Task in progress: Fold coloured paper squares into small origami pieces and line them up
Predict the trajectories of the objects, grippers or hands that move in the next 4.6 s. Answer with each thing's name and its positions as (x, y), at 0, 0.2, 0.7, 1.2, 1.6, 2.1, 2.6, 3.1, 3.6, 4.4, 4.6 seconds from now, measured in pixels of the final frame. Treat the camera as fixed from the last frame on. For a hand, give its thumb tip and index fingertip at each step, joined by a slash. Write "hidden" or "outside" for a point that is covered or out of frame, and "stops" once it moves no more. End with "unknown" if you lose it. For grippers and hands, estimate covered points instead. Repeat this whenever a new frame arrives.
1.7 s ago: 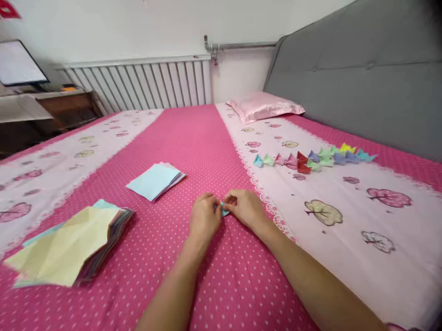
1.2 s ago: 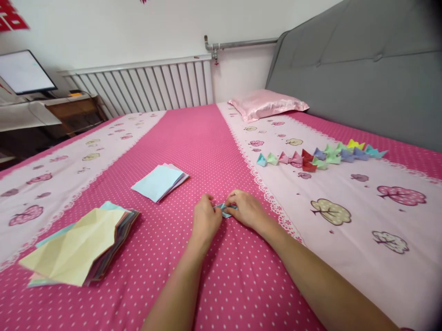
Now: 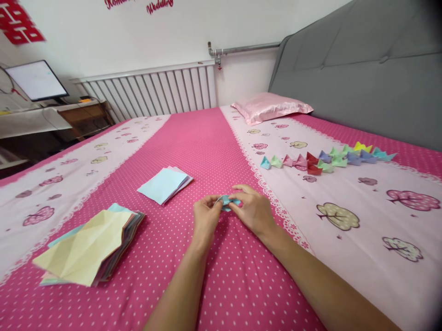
small light blue origami boat: (227, 202) (227, 202) (227, 204) (227, 204) (225, 204) (228, 202) (225, 204) (221, 197) (221, 186) (266, 167) (296, 161)
left hand: (225, 200)/(225, 198) (224, 200)/(225, 198) (224, 202)/(225, 199) (225, 200)/(228, 200) (223, 201)/(225, 200) (223, 196)/(230, 197) (216, 190)/(229, 194) (213, 186)/(226, 188) (206, 183)/(220, 180) (209, 183)/(222, 184) (213, 185)/(225, 187)
right hand: (231, 201)/(228, 199) (231, 202)/(228, 199) (232, 202)/(228, 204) (233, 202)/(229, 201) (232, 204)/(227, 202) (233, 202)/(231, 202) (233, 192)/(229, 197) (224, 199)/(229, 195) (226, 197)/(221, 194) (274, 171)/(270, 173) (307, 163)/(299, 167)

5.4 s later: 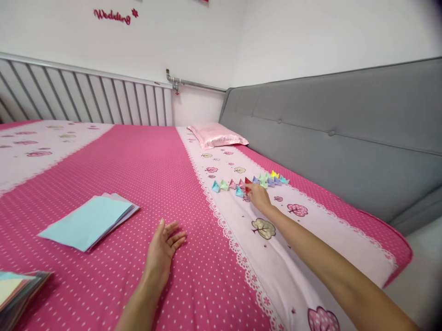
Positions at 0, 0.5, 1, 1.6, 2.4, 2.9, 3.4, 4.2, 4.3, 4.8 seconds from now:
light blue paper square: (87, 222) (87, 222) (87, 222) (88, 233) (153, 235) (183, 238) (184, 236) (188, 234) (192, 234) (198, 238)
left hand: (166, 222)/(178, 223) (158, 228)/(168, 230) (136, 237)/(140, 236) (137, 237)/(143, 236) (123, 239)/(130, 236) (176, 231)/(177, 215) (183, 237)/(183, 222) (163, 218)/(161, 206) (182, 221)/(179, 206) (204, 241)/(197, 225)
right hand: (251, 193)/(244, 187) (223, 195)/(221, 194) (139, 214)/(133, 211) (132, 213)/(123, 211) (195, 227)/(192, 228) (188, 219)/(191, 204) (181, 232)/(186, 218) (202, 231)/(205, 213) (203, 232)/(203, 214) (211, 226)/(215, 203)

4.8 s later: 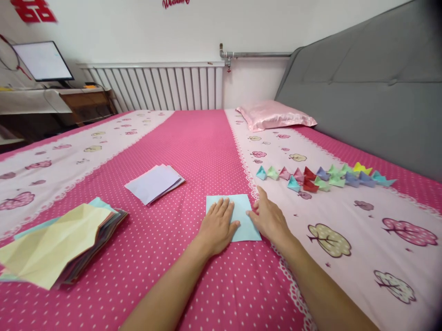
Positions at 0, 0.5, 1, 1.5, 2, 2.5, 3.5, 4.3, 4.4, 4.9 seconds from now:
light blue paper square: (233, 217) (228, 216) (227, 219) (231, 217) (235, 218) (234, 212) (232, 195) (232, 193) (233, 196) (249, 192)
left hand: (239, 222)/(234, 204) (233, 220)/(234, 201) (222, 212)/(215, 197) (195, 205)/(196, 200) (225, 222)/(223, 207) (224, 215)/(222, 201) (219, 205)/(222, 202) (213, 199)/(211, 195) (211, 197)/(212, 193) (209, 194)/(212, 200)
right hand: (249, 209)/(257, 186) (223, 212)/(226, 197) (228, 213)/(238, 197) (262, 204)/(263, 191) (246, 217)/(240, 200) (243, 217)/(239, 198) (244, 201)/(239, 199) (256, 193)/(255, 192) (258, 192)/(258, 191) (271, 188)/(273, 187)

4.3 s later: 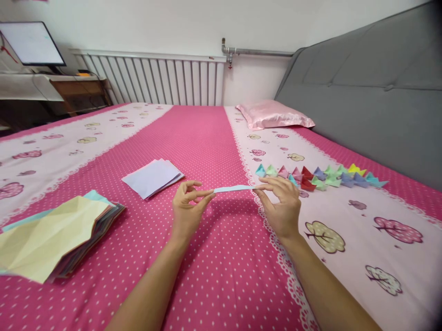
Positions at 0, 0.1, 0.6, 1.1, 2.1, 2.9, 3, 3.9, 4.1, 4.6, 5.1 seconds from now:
light blue paper square: (233, 188) (234, 192) (250, 188) (220, 213) (228, 199) (231, 200) (235, 207) (242, 232) (235, 216) (236, 215) (239, 211)
left hand: (214, 194)/(213, 190) (212, 192)/(213, 188) (211, 189)/(212, 195) (212, 199)/(221, 197) (217, 194)/(233, 193) (230, 205)/(238, 203) (232, 210)/(240, 213) (241, 227)/(239, 237) (229, 202)/(232, 213) (231, 204)/(233, 209) (231, 206)/(233, 218)
right hand: (257, 189)/(257, 188) (260, 188)/(259, 188) (272, 185)/(275, 184) (228, 222)/(215, 221) (233, 206)/(228, 204) (232, 207)/(244, 195) (234, 205)/(239, 195) (233, 209)/(236, 213) (240, 199)/(240, 203) (243, 197)/(241, 202) (247, 195)/(247, 198)

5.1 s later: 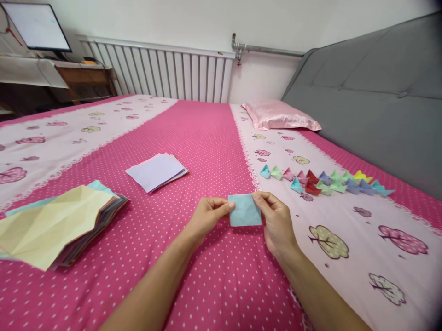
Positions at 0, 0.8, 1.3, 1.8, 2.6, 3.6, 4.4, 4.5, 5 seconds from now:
light blue paper square: (244, 210) (246, 214) (247, 213) (245, 213) (239, 194) (234, 201) (224, 194) (225, 194) (224, 190)
left hand: (238, 204)/(238, 216) (239, 207)/(239, 208) (236, 200)/(234, 209) (255, 230)/(253, 236) (242, 208)/(240, 215) (242, 218)/(242, 191) (217, 187)/(228, 182) (218, 188)/(229, 181) (221, 189)/(234, 184)
right hand: (255, 194)/(254, 198) (244, 203)/(243, 202) (253, 195)/(243, 195) (255, 194)/(245, 195) (246, 201)/(252, 180) (252, 204)/(243, 201) (246, 208)/(236, 200) (242, 209)/(235, 200) (240, 207)/(238, 201)

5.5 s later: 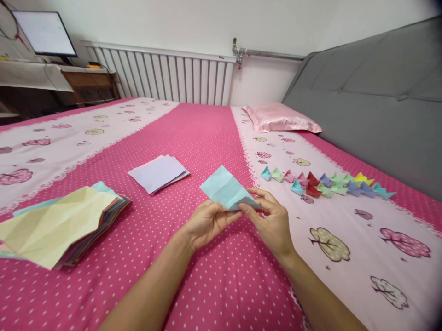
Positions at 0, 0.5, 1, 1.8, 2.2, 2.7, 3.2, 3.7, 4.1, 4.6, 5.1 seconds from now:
light blue paper square: (228, 190) (230, 190) (230, 191) (231, 189) (231, 189) (231, 189) (230, 192) (225, 195) (222, 192) (225, 187) (245, 206)
left hand: (232, 207)/(239, 193) (240, 211)/(245, 201) (238, 205)/(242, 196) (228, 196)/(239, 196) (227, 195)/(237, 194) (232, 196)/(239, 199) (239, 207)/(240, 206) (237, 206)/(234, 207) (232, 200)/(231, 198) (232, 201)/(230, 192) (225, 206)/(231, 203)
right hand: (243, 204)/(241, 201) (245, 204)/(243, 202) (251, 200)/(250, 205) (247, 202)/(251, 210) (247, 204)/(251, 210) (247, 203)/(253, 209) (249, 201)/(258, 199) (239, 208)/(247, 201) (248, 202)/(254, 195) (258, 194)/(258, 191) (244, 208)/(260, 177)

